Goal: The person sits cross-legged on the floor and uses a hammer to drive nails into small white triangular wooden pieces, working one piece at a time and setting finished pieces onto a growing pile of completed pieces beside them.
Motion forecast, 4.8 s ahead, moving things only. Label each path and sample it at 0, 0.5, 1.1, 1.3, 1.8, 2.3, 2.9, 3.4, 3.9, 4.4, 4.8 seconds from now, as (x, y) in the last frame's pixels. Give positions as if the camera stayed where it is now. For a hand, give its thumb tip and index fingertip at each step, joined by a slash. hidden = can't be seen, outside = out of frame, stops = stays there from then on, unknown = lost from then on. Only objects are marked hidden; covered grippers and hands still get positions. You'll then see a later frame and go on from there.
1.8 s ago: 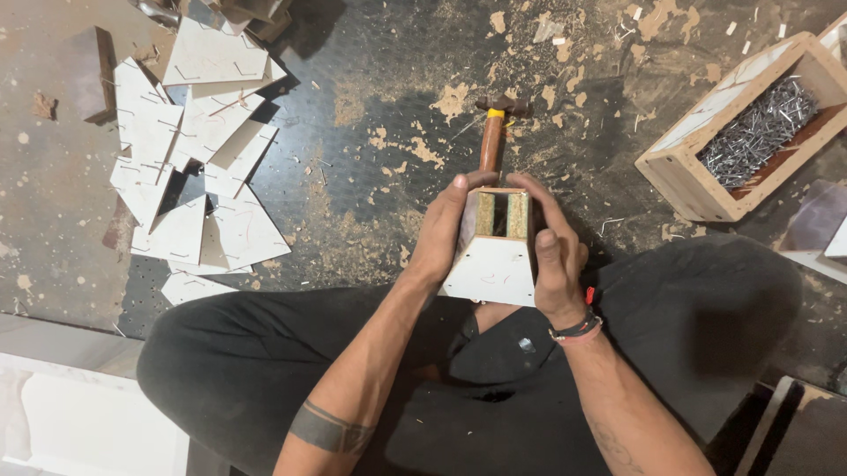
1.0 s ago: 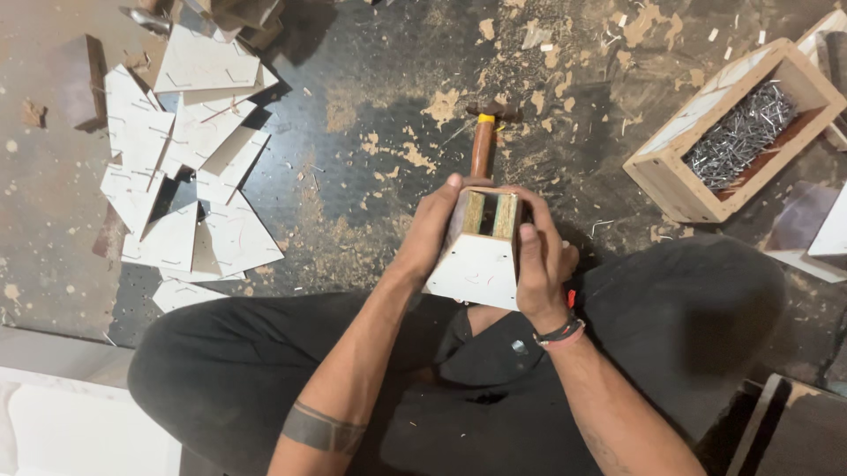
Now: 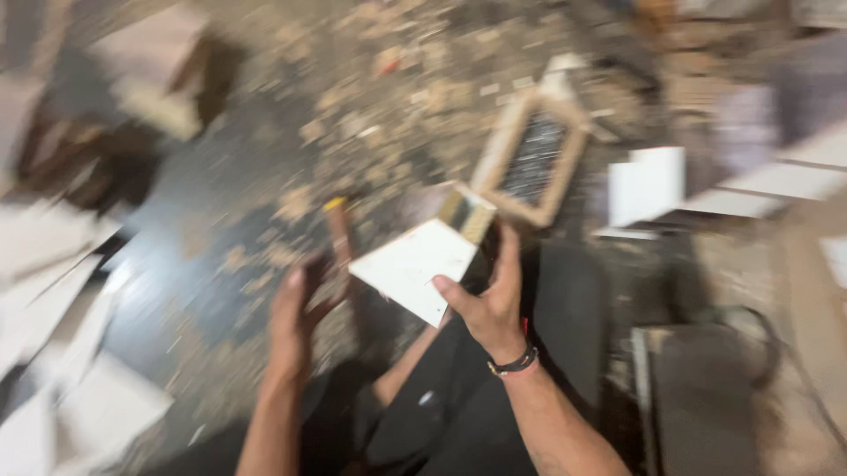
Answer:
assembled tapered wooden box with white face: (423, 258) outside outside outside hidden hidden hidden hidden hidden hidden hidden
white trapezoid panel with nails: hidden hidden hidden hidden hidden hidden (177, 268) (131, 261) (161, 235) (325, 246) (312, 268)
white trapezoid panel with nails: (20, 241) (20, 241) (20, 241) (20, 241) (20, 241) (12, 240) (185, 237) (187, 262) stops
left hand: (296, 275)/(318, 259) (427, 291)/(432, 278) (788, 192)/(802, 116) (615, 203)/(615, 172) (302, 228)/(284, 204) (158, 240)/(123, 208) (275, 252)/(274, 242) (190, 265)/(158, 251) (177, 246)/(171, 234) (259, 198)/(238, 173) (229, 144)/(123, 105)
right hand: (441, 279)/(484, 211) outside (823, 56)/outside (814, 73)/outside (379, 212)/(377, 183) (358, 244)/(347, 228) (318, 258)/(310, 221) (356, 260)/(349, 236) (334, 254)/(336, 235) (353, 258)/(351, 243) (335, 281)/(336, 268)

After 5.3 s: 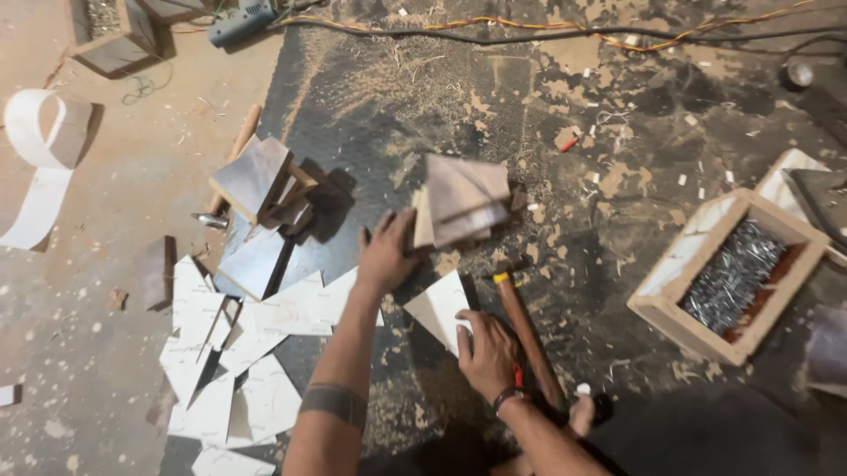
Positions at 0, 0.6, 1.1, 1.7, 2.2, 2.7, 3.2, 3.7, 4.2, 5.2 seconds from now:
hammer with wooden handle and yellow collar: (520, 324) (520, 324) (595, 296) stops
white trapezoid panel with nails: (443, 309) (443, 328) (442, 319) (444, 328) (479, 280) (477, 273) (478, 268) (461, 276) (450, 272) (444, 279)
thick grey-purple trapezoid block: hidden (438, 263) (438, 263) (438, 263) (423, 255) (400, 264) (423, 309) hidden hidden hidden
thick tan trapezoid block: (437, 222) (466, 237) stops
thick purple marbled trapezoid block: (466, 218) (515, 227) stops
thick pinkish-brown trapezoid block: (466, 185) (535, 198) stops
left hand: (422, 257)/(409, 207) (427, 319)/(413, 292) (422, 330)/(404, 287) (410, 311)/(410, 292) (421, 299)/(414, 257) (426, 322)/(404, 280) (411, 331)/(406, 296) (432, 317)/(421, 286) (428, 309)/(415, 291) (444, 310)/(427, 283)
right hand: (461, 328)/(461, 314) (483, 320)/(481, 291) (548, 276)/(551, 250) (494, 325)/(476, 294) (512, 287)/(507, 274) (509, 287)/(503, 290) (510, 287)/(503, 286) (493, 296)/(492, 278) (486, 300)/(487, 272) (483, 304)/(482, 289)

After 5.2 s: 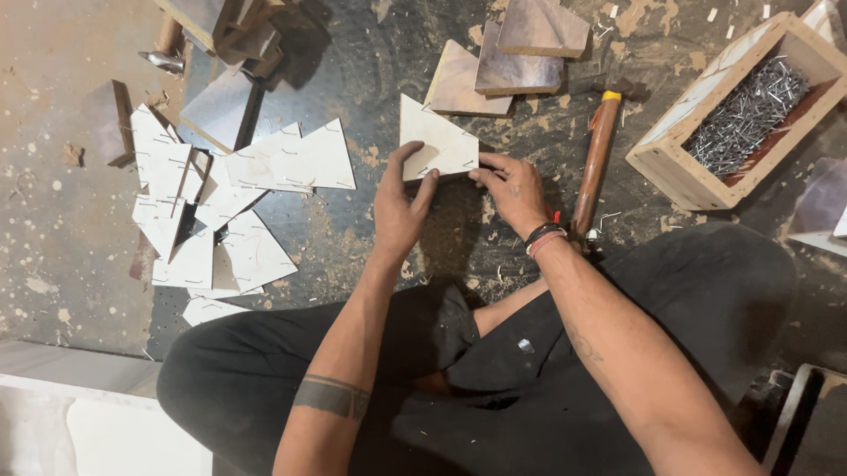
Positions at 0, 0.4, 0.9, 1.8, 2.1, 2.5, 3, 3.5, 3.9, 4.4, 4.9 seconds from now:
hammer with wooden handle and yellow collar: (597, 155) (597, 155) (597, 155) (597, 155) (597, 155) (603, 146) (536, 171) (538, 165) (505, 193) (514, 171) (483, 203)
white trapezoid panel with nails: (434, 141) (420, 137) (412, 134) (411, 132) (413, 130) (414, 127) (418, 124) (419, 122) (416, 125) (413, 125) (404, 125)
left hand: (433, 172)/(416, 143) (423, 168)/(407, 146) (418, 165)/(400, 146) (423, 163)/(407, 149) (422, 162)/(406, 149) (425, 159)/(410, 146) (428, 156)/(412, 143) (430, 156)/(414, 142) (426, 158)/(412, 148) (424, 155)/(409, 149) (419, 155)/(402, 148)
right hand: (474, 173)/(474, 157) (460, 163)/(462, 143) (458, 156)/(462, 146) (461, 157)/(462, 148) (462, 158)/(461, 147) (570, 172)/(622, 137) (543, 192)/(527, 194) (547, 200)/(540, 203) (509, 210)/(502, 219) (519, 211)/(510, 212) (488, 219)/(487, 229)

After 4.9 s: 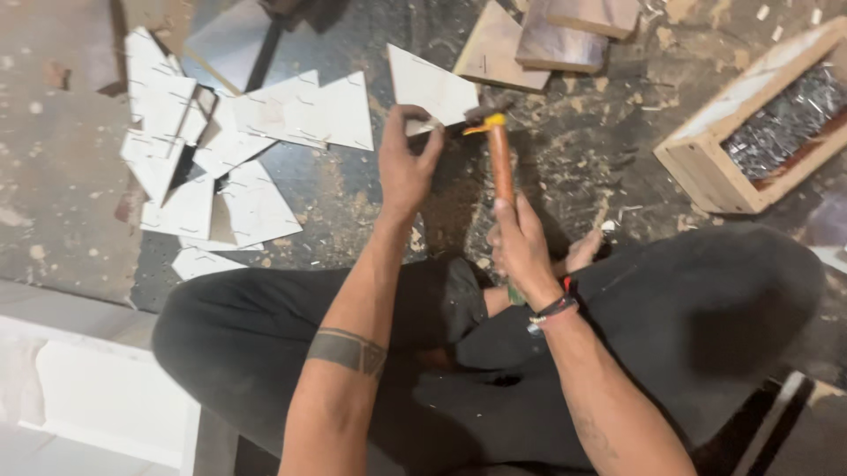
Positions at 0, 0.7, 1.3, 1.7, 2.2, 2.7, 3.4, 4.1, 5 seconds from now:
hammer with wooden handle and yellow collar: (503, 182) (504, 182) (496, 175) (593, 158) (574, 195) (470, 189) (533, 177) stops
white trapezoid panel with nails: (429, 90) (431, 92) (432, 92) (434, 95) (437, 96) (432, 97) (456, 130) (511, 165) (546, 154)
thick tan trapezoid block: (496, 50) (496, 50) (496, 50) (496, 50) (496, 50) (496, 50) (496, 50) (496, 50) (510, 83)
left hand: (440, 124)/(423, 114) (437, 134)/(423, 102) (430, 143)/(422, 104) (433, 142)/(383, 81) (435, 144)/(396, 85) (437, 144)/(400, 92) (437, 139)/(430, 125) (454, 99)/(456, 71) (501, 124)/(484, 40)
right hand: (503, 200)/(499, 210) (507, 203)/(495, 216) (504, 199)/(492, 216) (574, 195)/(542, 196) (534, 203)/(512, 205) (486, 205)/(481, 212) (537, 180)/(559, 164) (550, 179)/(553, 174) (582, 183)/(582, 178)

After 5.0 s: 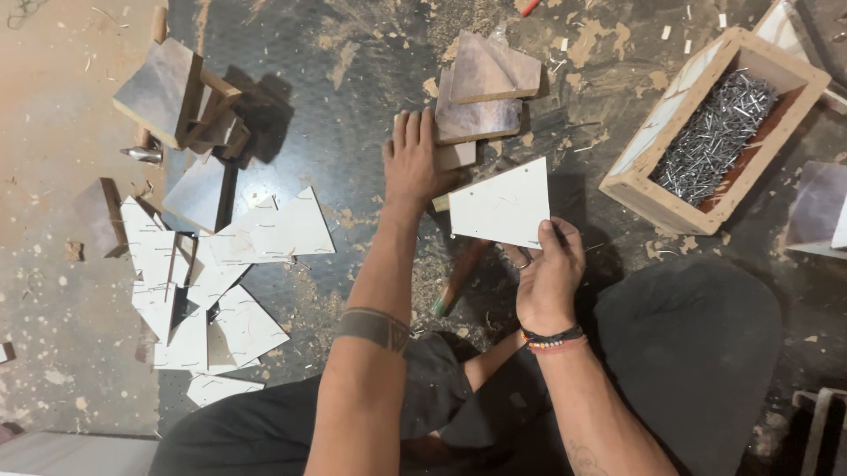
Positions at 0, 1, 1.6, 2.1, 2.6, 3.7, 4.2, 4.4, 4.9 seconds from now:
white trapezoid panel with nails: (504, 205) (522, 186) (465, 133) (428, 173) (426, 176) (433, 181) (437, 181) stops
thick tan trapezoid block: (450, 152) (426, 170) (442, 206) (408, 229) (424, 220) hidden hidden hidden hidden
left hand: (463, 180)/(425, 113) (408, 206)/(392, 181) (420, 226)/(415, 204) (423, 224)/(409, 217) (416, 224)/(390, 207) (411, 222)/(402, 213) (409, 217)/(402, 214) (409, 216)/(403, 214) (404, 223)/(404, 221)
right hand: (546, 225)/(546, 219) (557, 207)/(548, 197) (514, 148)/(511, 130) (457, 161)/(458, 144) (449, 178)/(454, 154) (480, 206)/(477, 182) (488, 205)/(486, 195) stops

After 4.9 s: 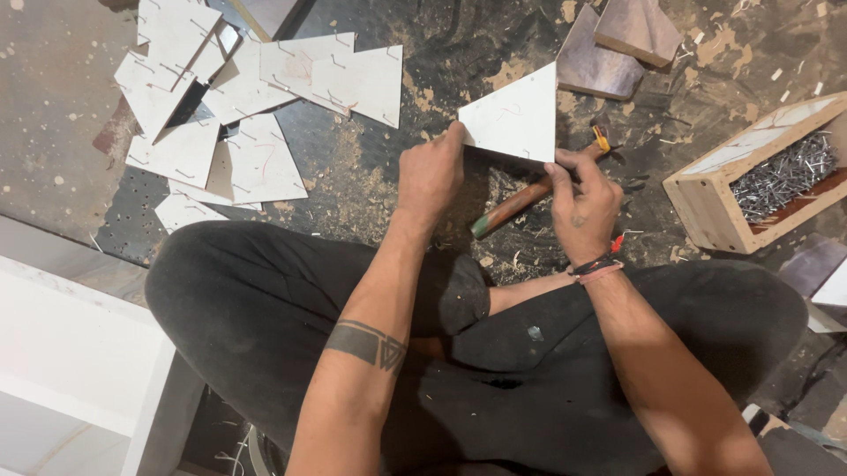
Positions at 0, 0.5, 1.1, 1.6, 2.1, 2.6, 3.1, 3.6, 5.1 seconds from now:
hammer with wooden handle and yellow collar: (536, 190) (536, 190) (536, 190) (536, 190) (630, 205) (608, 196) (607, 186) (666, 193) (655, 197)
white trapezoid panel with nails: (516, 118) (523, 121) (531, 120) (535, 121) (540, 120) (543, 116) (560, 113) (541, 120) (540, 119)
left hand: (453, 143)/(453, 141) (460, 140)/(461, 135) (507, 164)/(542, 110) (508, 166)/(543, 114) (513, 168)/(549, 114) (516, 166)/(553, 112) (522, 159)/(553, 118) (499, 149)/(484, 98) (365, 132)/(367, 136)
right hand: (554, 162)/(555, 154) (552, 168)/(555, 161) (553, 168)/(555, 158) (588, 158)/(593, 168) (630, 193)/(632, 169) (644, 246)/(655, 203) (657, 237)/(658, 196) (667, 232)/(661, 206) (643, 237)/(639, 208)

